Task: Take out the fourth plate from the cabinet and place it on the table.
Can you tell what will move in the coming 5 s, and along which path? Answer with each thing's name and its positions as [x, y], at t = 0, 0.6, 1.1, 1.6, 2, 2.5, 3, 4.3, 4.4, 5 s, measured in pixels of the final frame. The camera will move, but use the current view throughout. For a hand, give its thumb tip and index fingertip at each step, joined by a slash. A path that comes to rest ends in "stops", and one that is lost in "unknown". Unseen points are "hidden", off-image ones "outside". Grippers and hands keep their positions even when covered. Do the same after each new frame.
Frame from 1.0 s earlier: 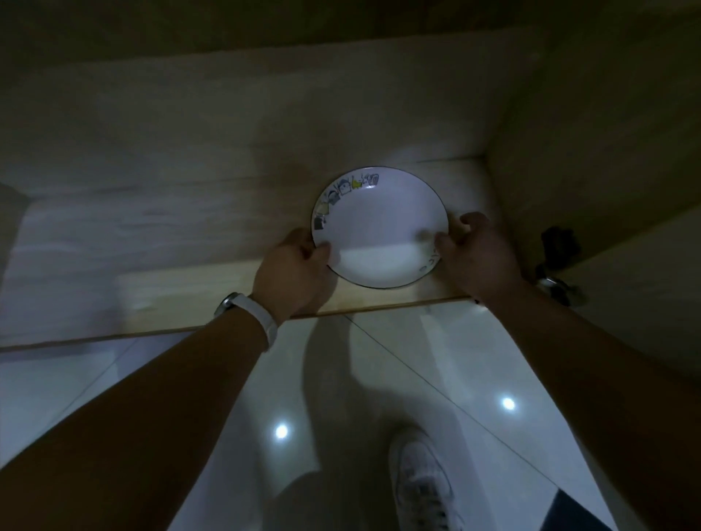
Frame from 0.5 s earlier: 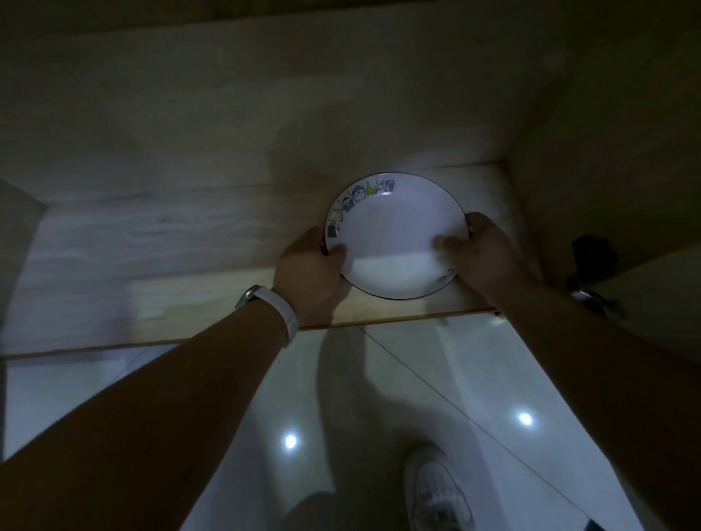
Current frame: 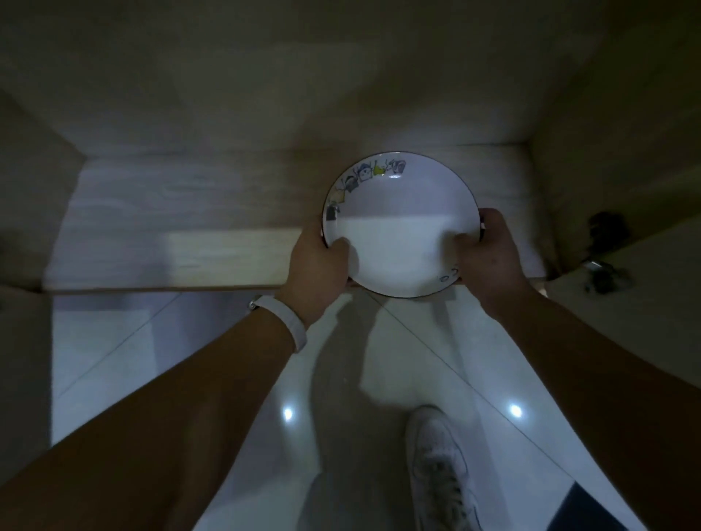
white plate with cartoon rim: [401, 224] [326, 342] hidden hidden hidden hidden hidden hidden hidden hidden
left hand: [339, 241]/[339, 221] [201, 408]/[194, 346] unknown
right hand: [459, 232]/[462, 214] [445, 344]/[446, 286] unknown

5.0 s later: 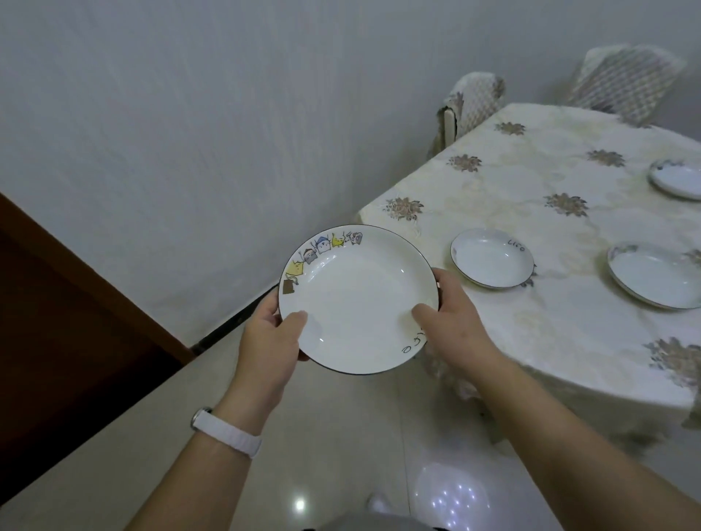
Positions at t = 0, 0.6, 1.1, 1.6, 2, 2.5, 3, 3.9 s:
white plate with cartoon rim: [359, 299] [305, 216] [286, 166] [343, 155] [397, 133] [445, 140] [469, 157] [450, 193]
left hand: [303, 314]/[310, 283] [264, 222]/[270, 200] [252, 168]/[256, 147] [316, 150]/[323, 136] [372, 126]/[384, 111] [426, 130]/[441, 118] [459, 144]/[476, 139] [450, 178]/[461, 180]
right hand: [420, 307]/[416, 271] [347, 229]/[352, 205] [320, 183]/[330, 161] [369, 173]/[380, 158] [418, 151]/[430, 140] [456, 163]/[474, 155] [464, 173]/[483, 177] [438, 204]/[451, 214]

